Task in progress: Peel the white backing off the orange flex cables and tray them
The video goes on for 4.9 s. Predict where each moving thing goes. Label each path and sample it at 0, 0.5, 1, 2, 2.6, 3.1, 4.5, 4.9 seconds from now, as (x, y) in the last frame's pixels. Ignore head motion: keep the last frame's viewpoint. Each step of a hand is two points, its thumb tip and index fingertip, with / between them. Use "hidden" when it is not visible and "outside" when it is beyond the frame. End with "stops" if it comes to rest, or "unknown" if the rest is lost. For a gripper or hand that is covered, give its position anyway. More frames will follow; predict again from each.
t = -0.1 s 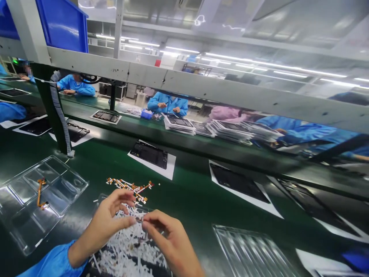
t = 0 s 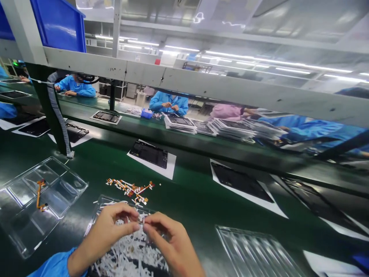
orange flex cable: (141, 222) (148, 218) (140, 219) (138, 225) (139, 223) (139, 230) (136, 229) (164, 232)
left hand: (139, 224)/(138, 212) (133, 212)/(137, 214) (135, 216)/(141, 217) (132, 225)/(139, 220) (134, 220)/(138, 223) (126, 225)/(134, 220) (130, 220)/(133, 224) (125, 224)/(130, 219)
right hand: (142, 224)/(141, 229) (148, 215)/(146, 223) (142, 222)/(137, 222) (138, 225)/(137, 233) (141, 218)/(138, 228) (144, 226)/(144, 239) (138, 232)/(130, 232) (163, 241)/(155, 211)

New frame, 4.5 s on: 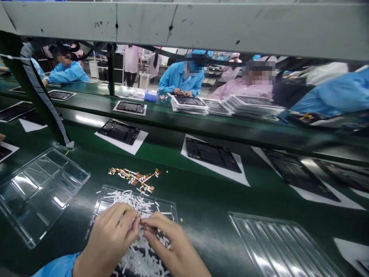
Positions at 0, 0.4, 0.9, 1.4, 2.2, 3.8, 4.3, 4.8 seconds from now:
orange flex cable: (141, 223) (173, 228) (146, 224) (145, 224) (143, 218) (63, 199) (41, 190) (41, 190)
left hand: (134, 215)/(138, 218) (130, 217)/(135, 212) (142, 226)/(145, 227) (140, 222)/(146, 230) (141, 216)/(144, 227) (74, 227)/(91, 210) (61, 259)/(62, 263) unknown
right hand: (143, 228)/(134, 227) (172, 238)/(162, 205) (152, 229)/(141, 208) (153, 221)/(147, 225) (152, 217)/(143, 223) (52, 188)/(53, 193) (79, 161)/(80, 157) (151, 181)/(145, 181)

